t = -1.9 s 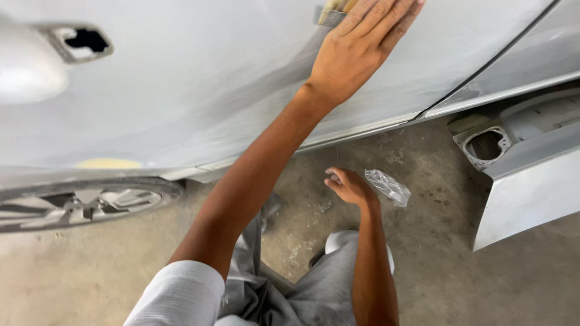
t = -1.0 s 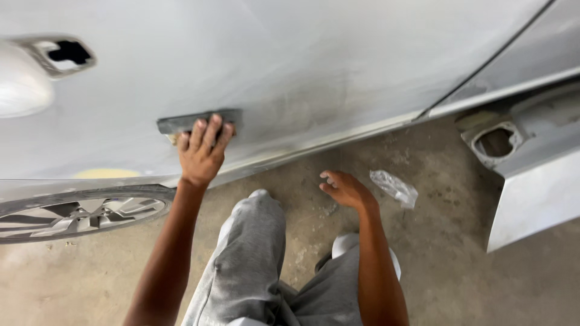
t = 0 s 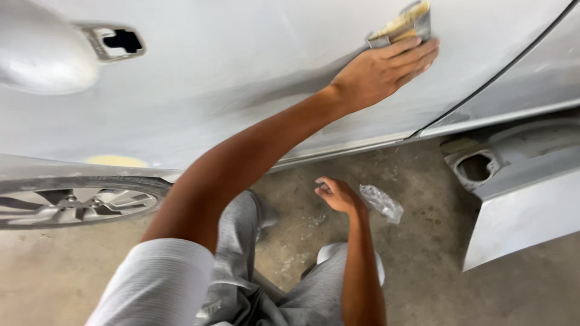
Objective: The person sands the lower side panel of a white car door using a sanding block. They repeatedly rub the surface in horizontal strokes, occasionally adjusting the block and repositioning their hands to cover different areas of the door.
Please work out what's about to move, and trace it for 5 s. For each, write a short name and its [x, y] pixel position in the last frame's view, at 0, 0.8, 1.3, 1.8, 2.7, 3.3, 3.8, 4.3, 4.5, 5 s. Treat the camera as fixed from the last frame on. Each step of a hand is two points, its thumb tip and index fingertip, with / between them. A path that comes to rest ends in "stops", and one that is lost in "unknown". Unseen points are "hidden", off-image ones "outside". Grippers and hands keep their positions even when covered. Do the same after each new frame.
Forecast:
yellow sanding block wrapped in gray sandpaper: [403, 31] [346, 31] [331, 151] [344, 159] [351, 183] [348, 179] [342, 176] [342, 178] [341, 179] [336, 175]
left hand: [381, 73]/[424, 62] [325, 67]/[370, 68] [308, 128]/[340, 119] [325, 139]/[358, 144] [338, 157]/[356, 168] [342, 156]/[349, 170] [345, 166]/[340, 167] [338, 160]/[341, 169] [336, 157]/[340, 172] [332, 156]/[327, 146]
right hand: [313, 188]/[315, 178] [308, 184]/[308, 175] [364, 178]/[362, 151] [346, 178]/[353, 166] [381, 178]/[356, 168] [370, 175]/[349, 158] [365, 166]/[346, 149] [369, 173]/[347, 157] [365, 173]/[347, 152] [358, 170]/[346, 148]

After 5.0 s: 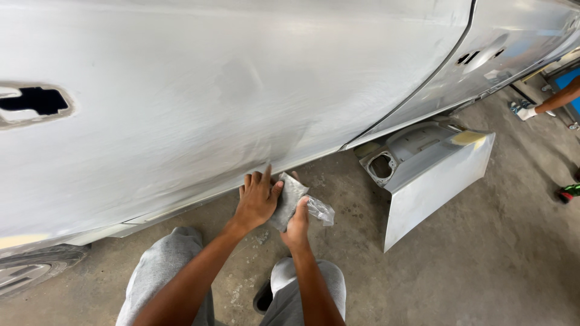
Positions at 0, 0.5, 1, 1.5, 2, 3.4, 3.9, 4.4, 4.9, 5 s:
yellow sanding block wrapped in gray sandpaper: [287, 201] [333, 164] [357, 91] [368, 77] [368, 91] [372, 95] [367, 102] [369, 107] [384, 105] [376, 106]
left hand: [280, 181]/[270, 170] [267, 195]/[257, 173] [261, 205]/[250, 179] [263, 209]/[253, 180] [252, 215]/[243, 185] [270, 221]/[261, 192] [266, 219]/[257, 192] [267, 218]/[257, 193] [274, 203]/[265, 183] [272, 197]/[264, 179]
right hand: [310, 194]/[292, 172] [354, 163]/[352, 139] [338, 95]/[367, 88] [354, 80]/[400, 66] [357, 83]/[396, 78] [357, 105]/[395, 94] [356, 105]/[394, 95] [355, 110]/[389, 103] [371, 103]/[408, 102] [369, 100]/[402, 105]

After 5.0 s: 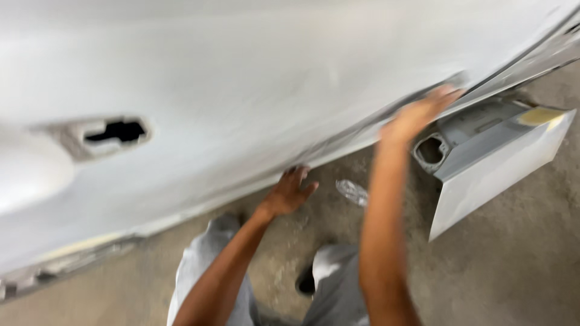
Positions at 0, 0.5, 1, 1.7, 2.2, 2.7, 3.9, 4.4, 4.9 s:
yellow sanding block wrapped in gray sandpaper: [446, 89] [446, 81] [435, 86] [209, 136] [232, 124] [252, 111] [373, 80] [413, 82] [389, 97]
left hand: [317, 186]/[307, 167] [308, 195]/[299, 175] [306, 197]/[295, 172] [311, 203]/[302, 178] [309, 206]/[300, 180] [318, 214]/[310, 191] [314, 187]/[317, 167] [265, 171]/[303, 162] [286, 183]/[299, 174]
right hand: [439, 82]/[479, 87] [432, 82]/[477, 86] [414, 86]/[452, 88] [180, 165]/[206, 134] [198, 155]/[223, 121] [223, 142]/[253, 104] [347, 102]/[400, 69] [383, 95]/[433, 64] [365, 100]/[408, 80]

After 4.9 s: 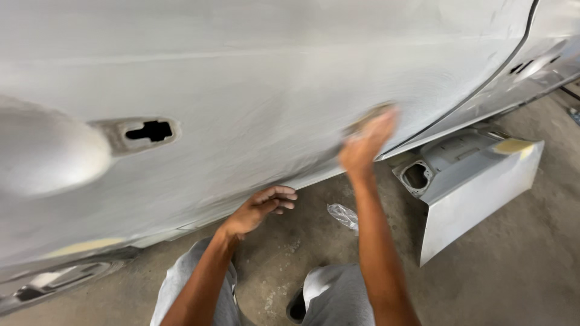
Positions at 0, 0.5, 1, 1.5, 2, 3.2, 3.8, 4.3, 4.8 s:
yellow sanding block wrapped in gray sandpaper: [370, 122] [341, 194] [339, 217] [384, 81] [347, 97] [361, 91] [336, 103] [357, 99] [377, 92]
left hand: [278, 201]/[291, 193] [341, 192]/[324, 178] [348, 219]/[344, 192] [381, 116]/[401, 101] [328, 121]/[361, 111] [369, 120]/[375, 107] [345, 133]/[363, 116] [356, 125]/[365, 114] [376, 118]/[387, 106]
right hand: [349, 125]/[385, 109] [367, 195]/[351, 175] [358, 208]/[354, 195] [307, 224]/[313, 202] [273, 250]/[269, 229] [280, 246]/[277, 229] [282, 242]/[281, 224] [278, 248]/[277, 229] [277, 260]/[276, 243]

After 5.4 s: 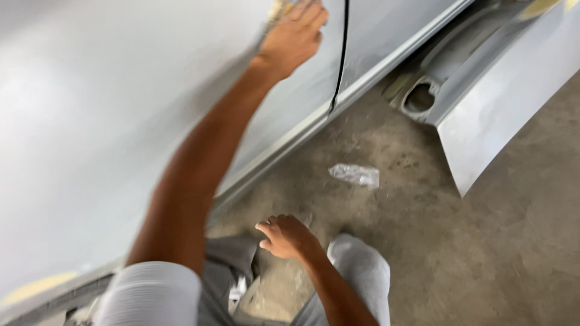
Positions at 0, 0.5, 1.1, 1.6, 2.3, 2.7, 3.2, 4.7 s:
yellow sanding block wrapped in gray sandpaper: [285, 13] [209, 64] [191, 55] [139, 105] [233, 192] [244, 187] [263, 189] [175, 117]
left hand: [311, 39]/[312, 29] [251, 85]/[250, 68] [242, 70]/[240, 54] [183, 128]/[188, 115] [242, 218]/[223, 190] [240, 195]/[228, 183] [244, 195]/[234, 181] [241, 202]/[238, 193]
right hand: [261, 246]/[259, 226] [271, 244]/[268, 226] [269, 237]/[268, 220] [277, 238]/[275, 222] [251, 222]/[249, 185] [248, 212]/[256, 178] [279, 185]/[272, 164] [174, 137]/[171, 116]

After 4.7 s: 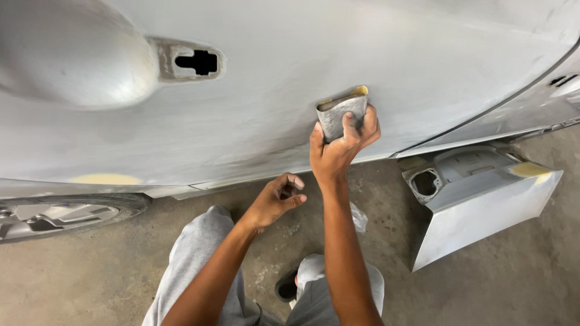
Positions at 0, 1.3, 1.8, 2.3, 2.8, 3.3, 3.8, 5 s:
yellow sanding block wrapped in gray sandpaper: [343, 112] [317, 127] [322, 118] [351, 116] [348, 118] [398, 122] [416, 117] [403, 125]
left hand: [307, 200]/[303, 189] [292, 188]/[294, 183] [292, 184]/[294, 180] [300, 190]/[302, 187] [289, 193]/[292, 188] [300, 192]/[303, 183] [302, 203]/[304, 193] [315, 208]/[313, 197]
right hand: [319, 123]/[347, 113] [309, 144]/[324, 136] [318, 137]/[334, 128] [337, 132]/[362, 123] [339, 133]/[357, 120] [373, 131]/[397, 123] [393, 116]/[420, 111] [385, 136]/[418, 128]

